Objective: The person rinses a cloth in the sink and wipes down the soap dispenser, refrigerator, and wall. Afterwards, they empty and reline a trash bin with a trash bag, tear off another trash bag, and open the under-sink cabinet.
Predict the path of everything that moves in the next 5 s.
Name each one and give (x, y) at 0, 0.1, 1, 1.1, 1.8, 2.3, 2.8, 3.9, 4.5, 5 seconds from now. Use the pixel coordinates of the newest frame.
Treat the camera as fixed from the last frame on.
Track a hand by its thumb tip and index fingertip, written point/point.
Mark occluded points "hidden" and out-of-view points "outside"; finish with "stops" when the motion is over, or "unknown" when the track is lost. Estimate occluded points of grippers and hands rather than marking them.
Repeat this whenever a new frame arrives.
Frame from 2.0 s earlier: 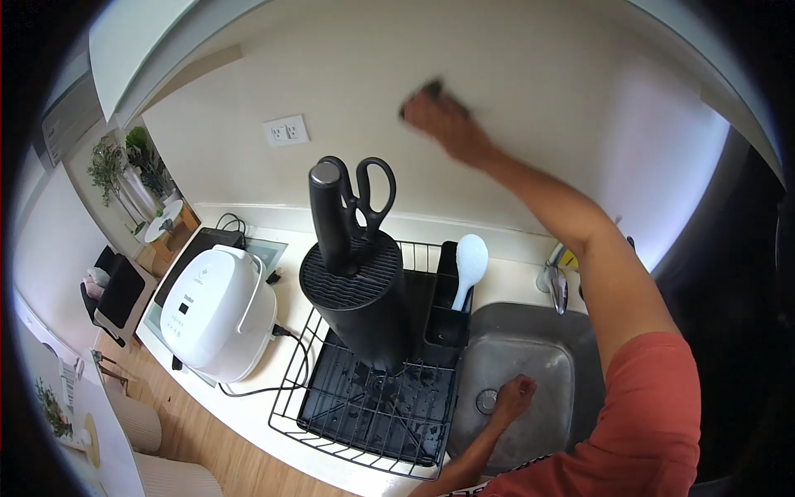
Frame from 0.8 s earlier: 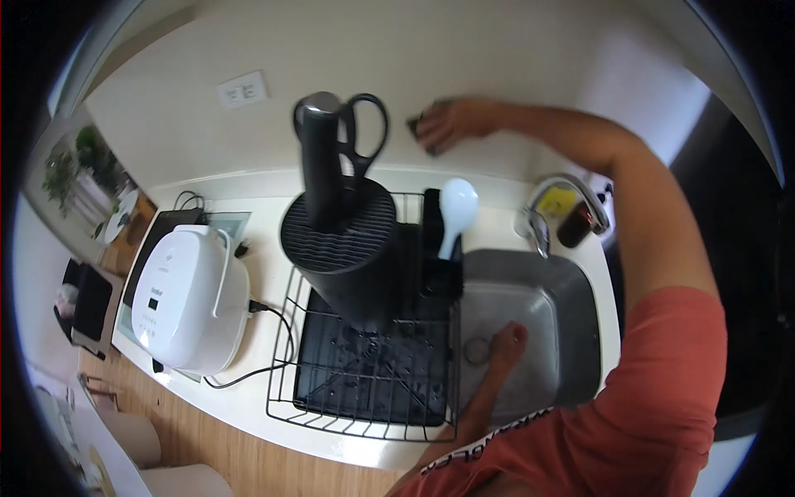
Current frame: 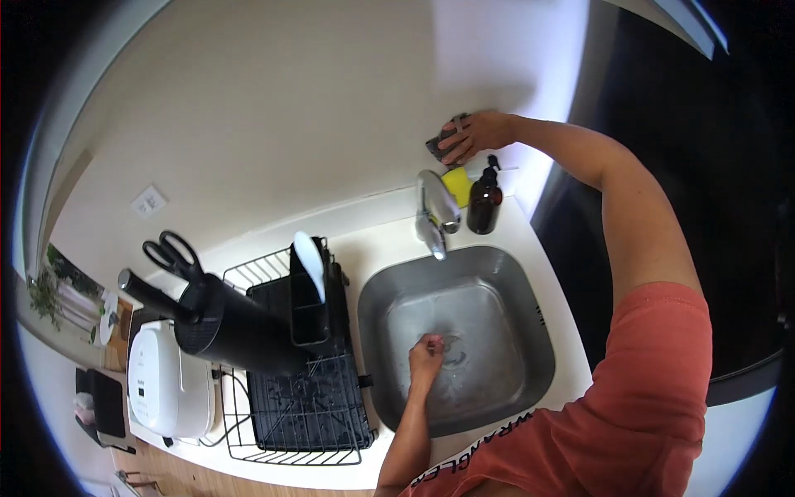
gray cleaning cloth: (447, 140) (474, 138) (515, 115) (519, 121) (525, 8) (396, 87) hidden (71, 195) (61, 236) (53, 245)
left hand: (441, 341)/(439, 339) (440, 339)/(438, 339) (455, 174)/(455, 172) (451, 176)/(447, 176) (462, 197)/(452, 180) (482, 325)/(472, 313) (460, 409)/(453, 395) outside (174, 492)/(177, 485) (160, 496)/(162, 492)
right hand: (471, 151)/(458, 163) (493, 144)/(471, 144) (520, 136)/(503, 118) (520, 141)/(507, 122) (500, 11)/outside (409, 77)/(390, 69) outside (60, 164)/(46, 157) (38, 200)/(36, 192) (36, 237)/(35, 223)

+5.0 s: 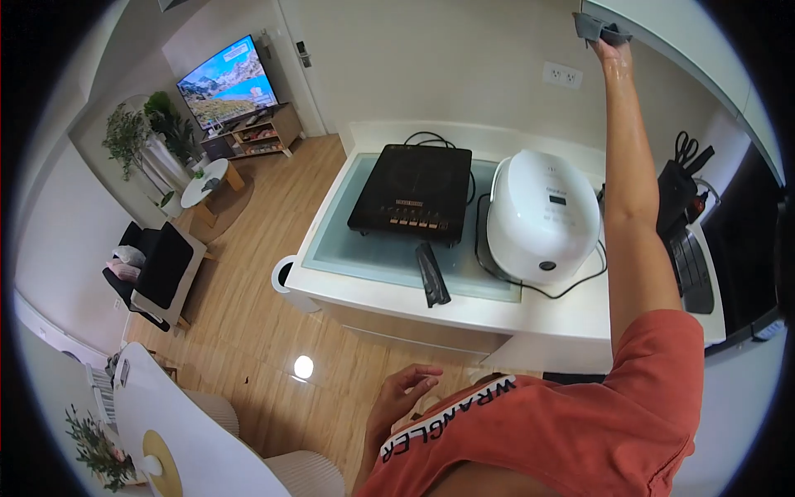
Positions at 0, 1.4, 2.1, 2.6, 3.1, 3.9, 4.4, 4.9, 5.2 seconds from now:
gray cleaning cloth: (599, 30) (736, 323) (739, 251) (769, 244) (719, 266) (687, 323) (679, 302) (734, 267) (740, 257)
left hand: (435, 381)/(439, 372) (750, 300)/(747, 294) (759, 232)/(756, 233) (740, 233)/(735, 230) (725, 221)/(719, 219) (725, 246)/(720, 243) (717, 253)/(714, 251) (732, 254)/(733, 249) (736, 237)/(737, 234)
right hand: (619, 17)/(600, 1) (748, 317)/(746, 312) (741, 263)/(739, 259) (764, 246)/(766, 238) (712, 255)/(711, 250) (686, 328)/(681, 331) (683, 290)/(675, 290) (745, 261)/(747, 251) (757, 263)/(755, 259)

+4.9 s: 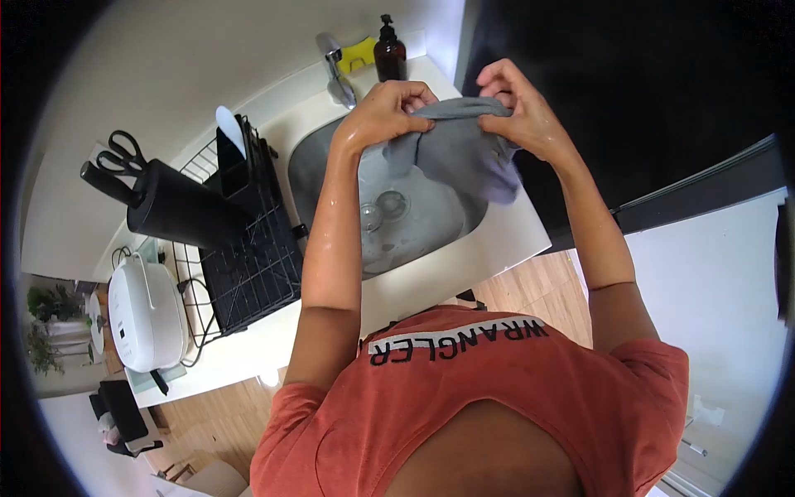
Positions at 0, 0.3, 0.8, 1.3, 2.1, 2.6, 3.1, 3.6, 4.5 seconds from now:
gray cleaning cloth: (457, 147) (494, 101) (450, 74) (466, 112) (465, 149) (459, 146) (459, 146) (459, 146) hidden
left hand: (431, 125)/(434, 110) (448, 70)/(454, 61) (403, 31)/(405, 21) (446, 147)/(455, 136) (523, 217)/(513, 191) (415, 258)/(407, 238) (372, 296)/(369, 280) (393, 357)/(387, 341) (259, 484)/(255, 477)
right hand: (484, 119)/(484, 90) (563, 93)/(555, 83) (530, 30)/(526, 23) (543, 124)/(538, 122) (456, 128)/(458, 112) (366, 158)/(357, 157) (375, 166)/(375, 163) (399, 141)/(393, 135) (325, 300)/(342, 289)

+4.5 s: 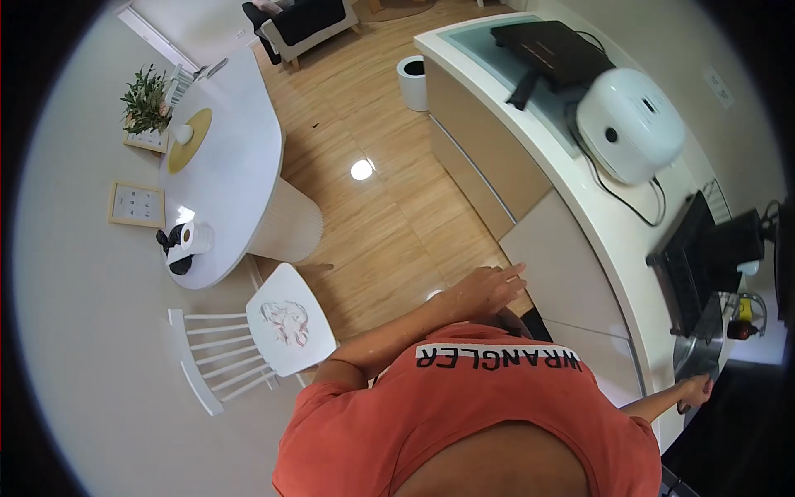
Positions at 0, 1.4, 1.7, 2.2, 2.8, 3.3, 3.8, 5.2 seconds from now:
white trash bin shell: (414, 82) (414, 82) (414, 82) (414, 82) (414, 82) (418, 80) (425, 37) (423, 53)
black inner bin bucket: (414, 68) (414, 68) (414, 68) (414, 68) (414, 68) (414, 68) (414, 68) (383, 33)
black plastic trash bag: hidden (503, 72) (503, 72) (498, 63) (487, 70) (478, 24) stops
left hand: (517, 297)/(523, 287) (368, 30)/(372, 30) (395, 30)/(398, 31) (462, 57)/(468, 56) (468, 63)/(470, 63) (410, 64)/(411, 58) (394, 29)/(394, 32) (365, 36)/(372, 34)
right hand: (708, 369)/(709, 376) (485, 15)/(488, 16) (495, 38)/(501, 41) (480, 68)/(488, 69) (494, 77)/(497, 77) (418, 63)/(422, 59) (412, 31)/(415, 27) (421, 46)/(425, 47)

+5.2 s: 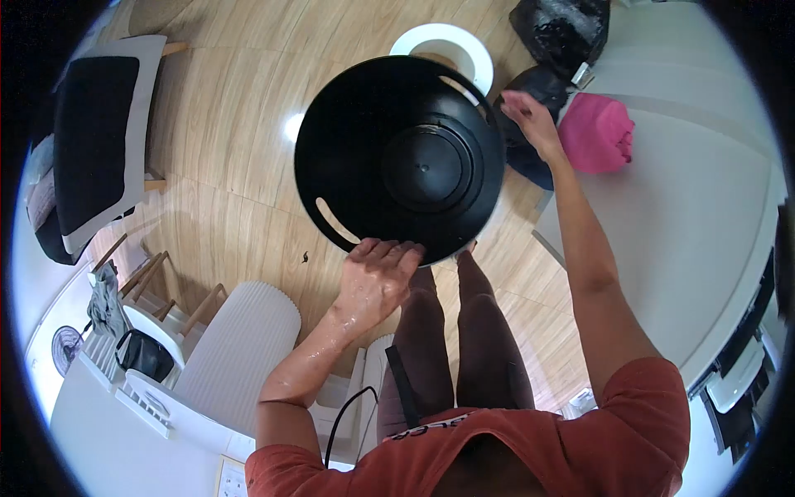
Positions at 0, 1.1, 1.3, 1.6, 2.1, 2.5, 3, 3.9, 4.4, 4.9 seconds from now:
black inner bin bucket: (400, 159) (635, 50) (631, 27) outside hidden hidden (692, 76) (674, 367) (630, 390) (616, 398)
left hand: (395, 264)/(417, 247) outside outside outside unknown
right hand: (504, 108)/(503, 95) (734, 122)/(716, 108) unknown

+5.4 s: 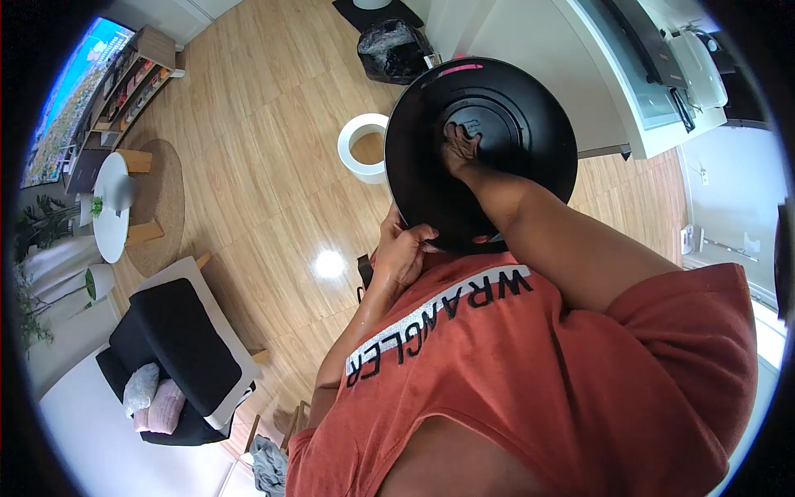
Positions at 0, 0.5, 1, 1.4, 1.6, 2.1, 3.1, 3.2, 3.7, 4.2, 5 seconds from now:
black inner bin bucket: (481, 154) (477, 155) (475, 160) (485, 158) (488, 160) (485, 157) (489, 148) (490, 151) (436, 145) (435, 161) (408, 165)
left hand: (434, 232)/(424, 191) (428, 232)/(417, 189) (427, 232)/(417, 191) (433, 230)/(421, 186) (434, 231)/(422, 189) (435, 227)/(424, 185) (440, 228)/(428, 182) (442, 226)/(430, 184) (418, 187)/(402, 166) (422, 189)/(409, 181) (399, 188)/(390, 184)
right hand: (442, 143)/(443, 132) (457, 118)/(448, 113) (449, 149)/(443, 141) (448, 141)/(441, 121) (451, 137)/(446, 120) (449, 147)/(447, 137) (451, 118)/(457, 116) (449, 134)/(454, 128) (423, 91)/(417, 102) (409, 58)/(408, 61) (397, 74)/(398, 65)

